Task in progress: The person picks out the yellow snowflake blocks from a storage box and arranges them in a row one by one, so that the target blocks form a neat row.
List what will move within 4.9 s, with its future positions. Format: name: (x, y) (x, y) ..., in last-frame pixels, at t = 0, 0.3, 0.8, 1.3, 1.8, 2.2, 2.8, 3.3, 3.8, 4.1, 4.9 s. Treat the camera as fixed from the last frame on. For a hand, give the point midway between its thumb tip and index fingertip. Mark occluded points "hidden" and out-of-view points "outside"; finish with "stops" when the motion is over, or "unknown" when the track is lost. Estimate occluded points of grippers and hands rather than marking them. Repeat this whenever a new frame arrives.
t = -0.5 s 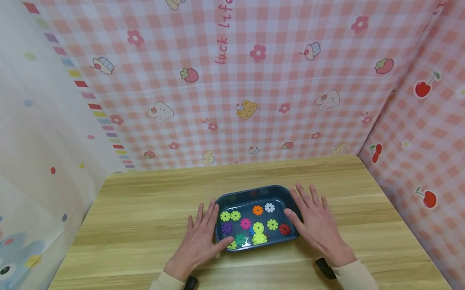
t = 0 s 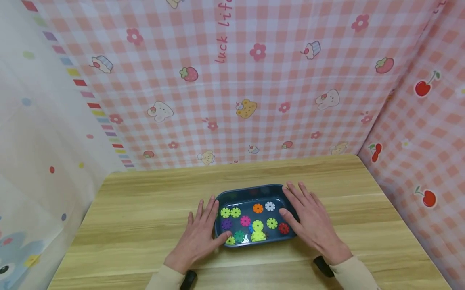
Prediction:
yellow snowflake block: (258, 226) (258, 226) (258, 226) (258, 226) (258, 226) (258, 226) (257, 225) (257, 220) (260, 218) (262, 220) (251, 241)
right hand: (278, 197) (272, 199) (263, 207) (257, 211) (255, 217) (254, 221) (254, 222) (254, 217) (258, 215) (259, 218) (249, 237)

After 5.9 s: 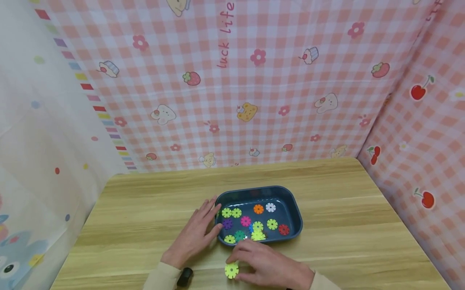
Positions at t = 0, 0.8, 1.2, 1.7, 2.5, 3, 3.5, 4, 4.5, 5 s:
yellow snowflake block: (232, 271) (226, 284) stops
right hand: (229, 265) (224, 278) (225, 278) (226, 279) (234, 255) (233, 229) (227, 231) (226, 234) (227, 235) (231, 227)

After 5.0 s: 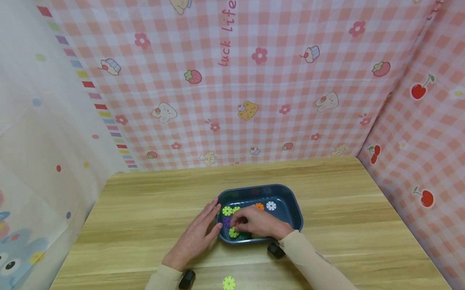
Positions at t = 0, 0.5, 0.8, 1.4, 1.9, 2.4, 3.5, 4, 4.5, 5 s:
yellow snowflake block: (234, 232) (239, 229) (241, 235) (242, 248) (244, 260) (246, 276) (245, 281) stops
right hand: (232, 225) (238, 221) (240, 226) (241, 239) (243, 250) (244, 264) (242, 269) (242, 269) (242, 270) (241, 263)

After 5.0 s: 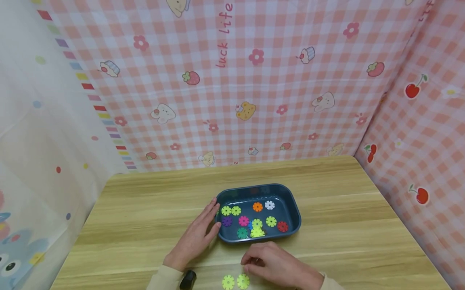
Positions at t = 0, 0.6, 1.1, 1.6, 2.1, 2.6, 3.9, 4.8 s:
right hand: (240, 261) (245, 233) (242, 208) (235, 199) (232, 201) (226, 207) (227, 214) (227, 214)

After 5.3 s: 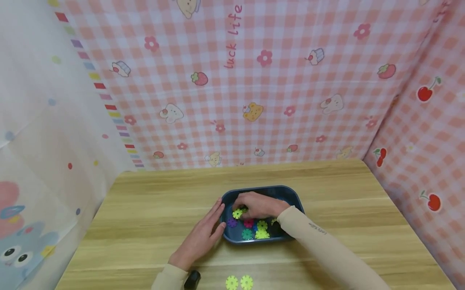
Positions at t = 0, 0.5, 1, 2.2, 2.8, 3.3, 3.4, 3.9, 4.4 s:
yellow snowflake block: (238, 213) (241, 207) (242, 208) (252, 229) (258, 245) (260, 260) (261, 263) (262, 274) (261, 279)
right hand: (235, 211) (238, 205) (240, 206) (250, 226) (255, 241) (257, 256) (257, 259) (258, 270) (257, 274)

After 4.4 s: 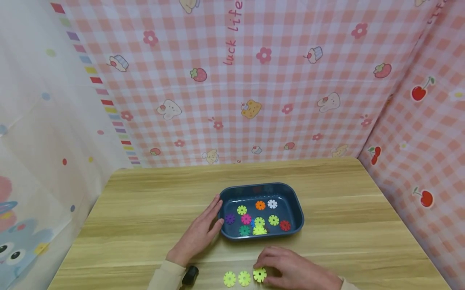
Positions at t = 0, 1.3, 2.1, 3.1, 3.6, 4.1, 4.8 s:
right hand: (255, 270) (254, 270) (254, 270) (256, 243) (262, 220) (257, 218) (253, 223)

